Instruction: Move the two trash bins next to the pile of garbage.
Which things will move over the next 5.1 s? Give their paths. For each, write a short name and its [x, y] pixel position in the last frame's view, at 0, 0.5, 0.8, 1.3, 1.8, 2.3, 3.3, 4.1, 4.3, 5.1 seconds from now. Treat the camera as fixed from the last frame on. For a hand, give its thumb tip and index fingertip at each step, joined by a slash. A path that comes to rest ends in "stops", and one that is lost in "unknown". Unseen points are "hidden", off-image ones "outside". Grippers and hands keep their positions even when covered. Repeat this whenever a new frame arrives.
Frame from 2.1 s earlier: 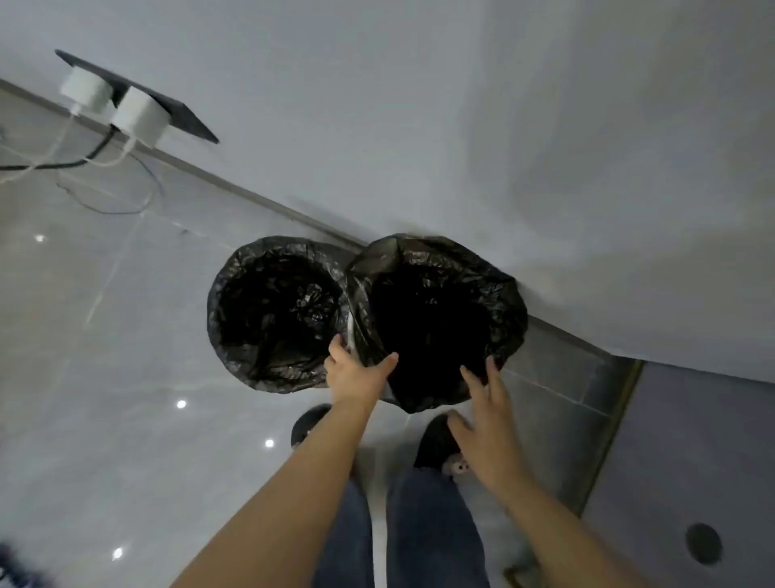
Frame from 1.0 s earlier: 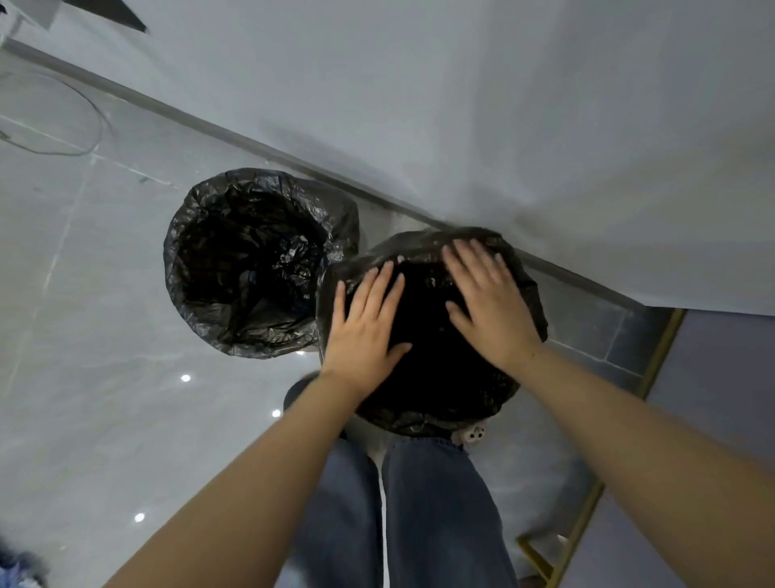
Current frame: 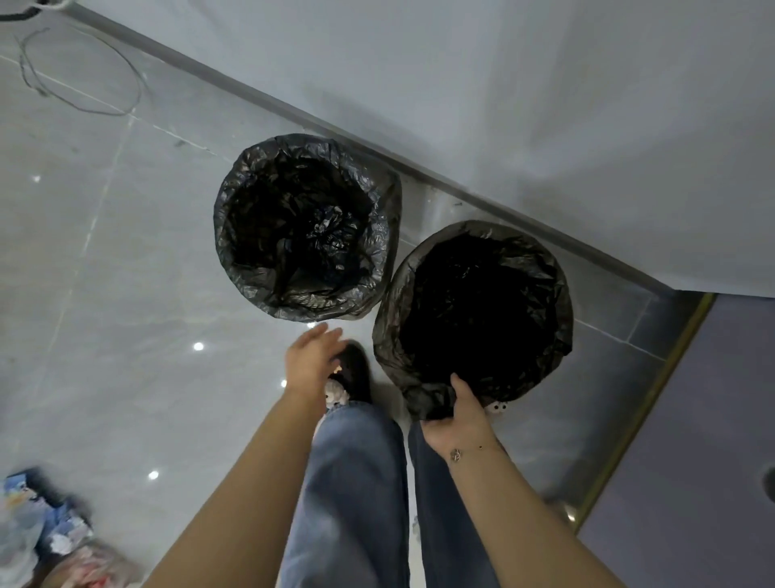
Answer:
gray trash bin with black liner: [473, 315] [477, 295] [449, 296] [532, 422] hidden hidden hidden outside outside outside
blue mesh trash bin with black liner: [306, 228] [295, 214] [212, 223] hidden hidden hidden hidden outside outside outside
left hand: [338, 337]/[336, 329] [304, 297]/[309, 299] [258, 332]/[264, 333] unknown
right hand: [446, 371]/[428, 368] [419, 355]/[417, 352] [415, 385]/[420, 377] unknown

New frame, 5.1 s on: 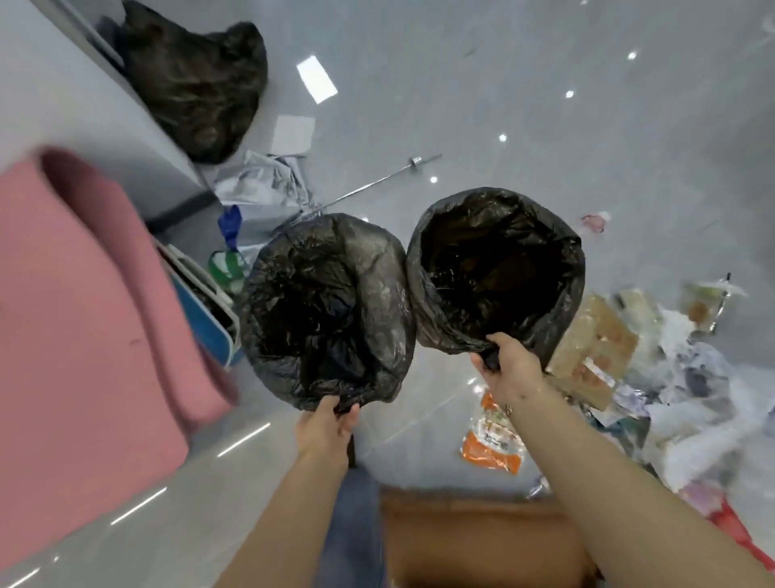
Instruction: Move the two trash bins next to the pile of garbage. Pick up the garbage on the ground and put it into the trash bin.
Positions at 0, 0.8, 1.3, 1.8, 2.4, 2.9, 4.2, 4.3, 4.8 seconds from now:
gray trash bin with black liner: [495, 273] [477, 268] stops
blue mesh trash bin with black liner: [326, 312] [363, 361] [405, 364] stops
small white paper scrap: [539, 486] [539, 486] [539, 486] [539, 486] [539, 486] [539, 486] [568, 468] [552, 471] hidden
crumpled white tissue: [585, 473] [585, 473] [585, 473] [585, 473] [585, 473] [585, 473] [588, 468] [567, 457] [521, 432]
left hand: [339, 398]/[335, 395] [353, 425]/[351, 420] [421, 442]/[412, 442] [547, 476]/[552, 471] [561, 412]/[549, 404] [561, 472]/[565, 466] [563, 469]/[567, 475] [547, 473]/[556, 471] [460, 416]/[443, 384]
right hand: [480, 340]/[482, 340] [435, 369]/[440, 366] [495, 432]/[490, 425] [586, 481]/[578, 470] [609, 476]/[607, 464] [636, 534]/[630, 516] [582, 469]/[582, 458] [571, 460]/[568, 448] [544, 438]/[526, 427]

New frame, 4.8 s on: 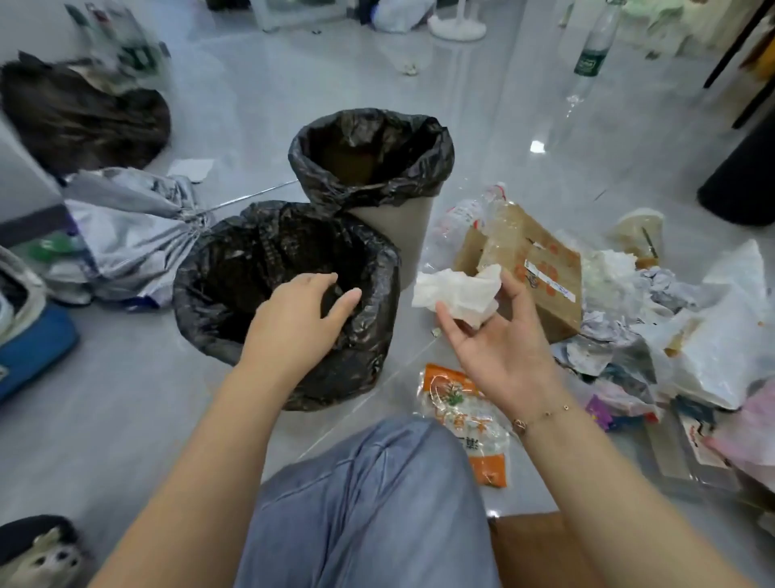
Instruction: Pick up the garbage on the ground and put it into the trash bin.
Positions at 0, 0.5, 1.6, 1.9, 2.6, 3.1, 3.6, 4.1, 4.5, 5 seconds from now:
blue mesh trash bin with black liner: [286, 297] [283, 291] [241, 291] stops
crumpled white tissue: [458, 292] [356, 144] hidden hidden hidden hidden hidden hidden hidden hidden
orange and clear snack packet: [464, 421] [464, 421] [464, 421] [464, 421] [477, 418] [536, 428] [582, 508] [479, 362] [465, 367] [504, 372]
translucent plastic pouch: [539, 408] [539, 408] [539, 408] [539, 408] [549, 408] [604, 478] [592, 458] [592, 458] [569, 465] [621, 426]
left hand: [359, 290]/[334, 272] [353, 315]/[343, 314] [392, 308]/[377, 256] [468, 387]/[467, 368] [447, 389]/[447, 391] [502, 391]/[499, 395] [566, 476]/[558, 476] [457, 377]/[462, 376] [450, 382]/[456, 380] [501, 403]/[498, 402]
right hand: [489, 275]/[461, 277] [337, 149]/[362, 130] [489, 272]/[488, 225] [556, 376]/[542, 365] [563, 454]/[547, 438] [593, 424]/[587, 409] [617, 451]/[614, 446] [576, 429]/[580, 426] [539, 461]/[556, 467] [562, 409]/[563, 402]

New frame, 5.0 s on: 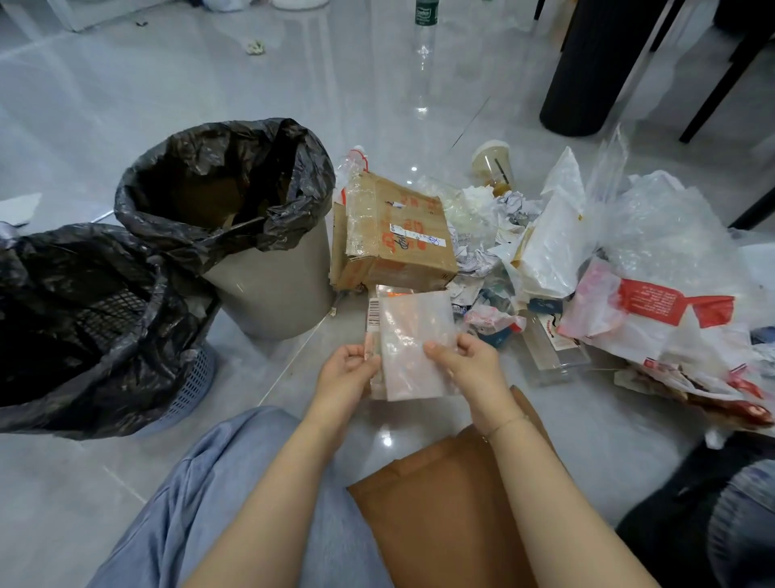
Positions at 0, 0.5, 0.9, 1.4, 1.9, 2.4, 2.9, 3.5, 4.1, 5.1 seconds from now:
orange and clear snack packet: [377, 327] [388, 305] [320, 294] [322, 298] [322, 301] [352, 305] [364, 297] [284, 194] [290, 184] hidden
translucent plastic pouch: [418, 344] [406, 352] [342, 329] [344, 332] [346, 336] [358, 330] [374, 322] [279, 110] hidden hidden
small purple wrapper: [412, 350] [412, 350] [412, 350] [407, 355] [406, 360] [375, 339] [370, 344] [287, 138] hidden hidden
pink-stained crumpled tissue: [489, 319] [489, 319] [489, 319] [489, 319] [489, 319] [489, 319] [489, 319] [489, 319] [489, 319] [473, 318]
left hand: [378, 358]/[374, 358] [394, 362]/[389, 355] [330, 346]/[326, 337] [334, 349]/[331, 338] [335, 352]/[331, 342] [364, 355]/[362, 348] [372, 354]/[369, 345] [277, 153]/[247, 142] [231, 141]/[210, 127] [394, 354]/[396, 346]
right hand: [427, 344]/[429, 338] [415, 349]/[421, 354] [427, 368]/[450, 360] [424, 372]/[425, 380] [415, 363]/[429, 373] [393, 353]/[401, 339] [400, 342]/[395, 335] [416, 317]/[410, 302] [403, 339]/[391, 324] [484, 329]/[482, 331]

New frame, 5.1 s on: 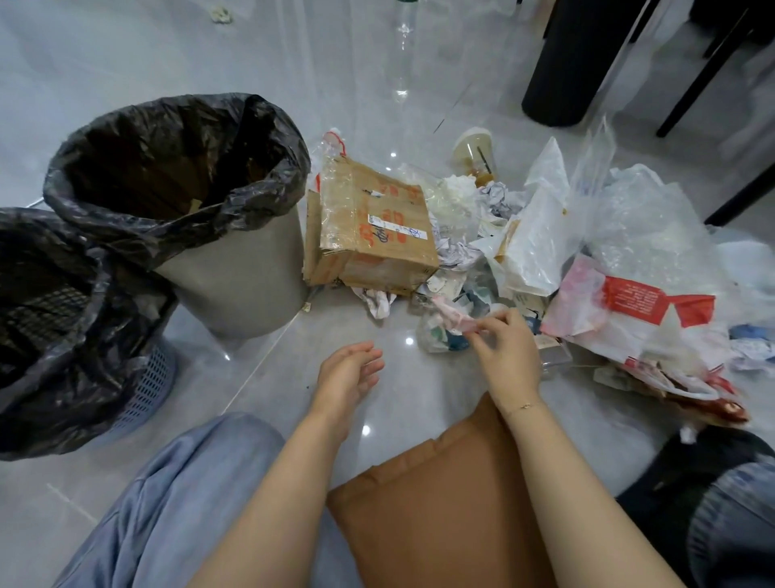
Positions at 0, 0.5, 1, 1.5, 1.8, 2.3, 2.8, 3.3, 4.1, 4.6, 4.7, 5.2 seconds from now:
pink-stained crumpled tissue: [455, 316] [410, 365] [379, 355] [370, 348] [402, 369] [393, 358] [399, 353] [380, 367] hidden hidden hidden hidden
teal and white plastic wrapper: [448, 335] [448, 335] [460, 325] [425, 362] [409, 379] [405, 375] [405, 364] [385, 368] [260, 211] hidden hidden hidden
left hand: [373, 355]/[374, 346] [404, 344]/[409, 341] [385, 344]/[382, 332] [387, 338]/[363, 310] [416, 352]/[403, 337] [411, 361]/[403, 355] [402, 357]/[402, 341] [367, 363]/[381, 353] [266, 213]/[226, 202] [229, 145]/[156, 109] [233, 130]/[185, 99] [348, 245]/[307, 233]
right hand: [466, 328]/[464, 329] [417, 372]/[414, 371] [469, 324]/[476, 336] [457, 345]/[454, 352] [428, 352]/[425, 357] [437, 344]/[429, 347] [418, 369]/[426, 358] [416, 373]/[408, 372] [391, 285]/[375, 256] [367, 313]/[350, 291] [374, 314]/[357, 294] [447, 324]/[433, 304]

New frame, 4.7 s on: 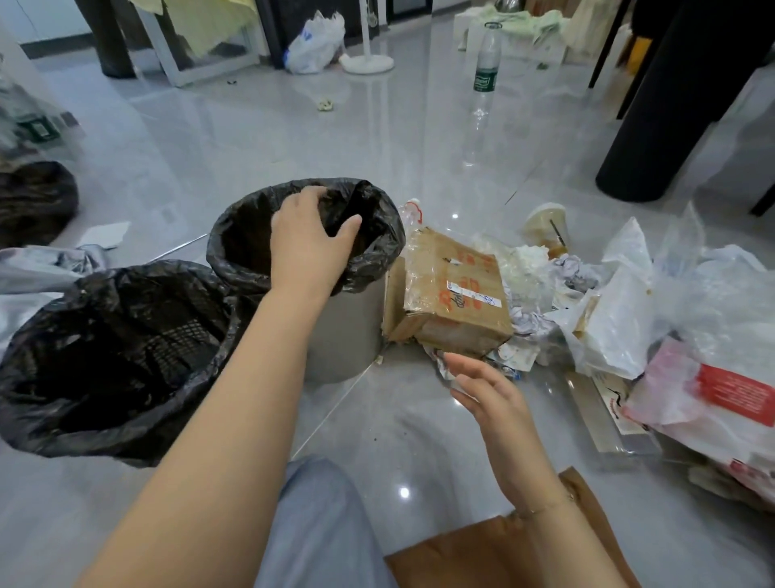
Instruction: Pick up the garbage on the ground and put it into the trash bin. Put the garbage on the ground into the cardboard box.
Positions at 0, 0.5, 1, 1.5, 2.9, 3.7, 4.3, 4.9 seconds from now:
small cardboard box: [447, 293] [453, 292] [476, 279] [476, 427] [453, 455] [481, 477] [475, 461] [478, 463]
left hand: [355, 214]/[322, 189] [431, 309]/[393, 294] [457, 303]/[450, 268] [435, 445]/[450, 437] [426, 416]/[436, 384] [454, 410]/[463, 396] [461, 529]/[447, 400] [464, 505]/[443, 403]
right hand: [457, 378]/[443, 357] [525, 395]/[512, 373] [535, 395]/[525, 374] [579, 385]/[573, 377] [535, 384]/[525, 393] [559, 522]/[520, 395] [517, 501]/[505, 387] [504, 469]/[511, 411]

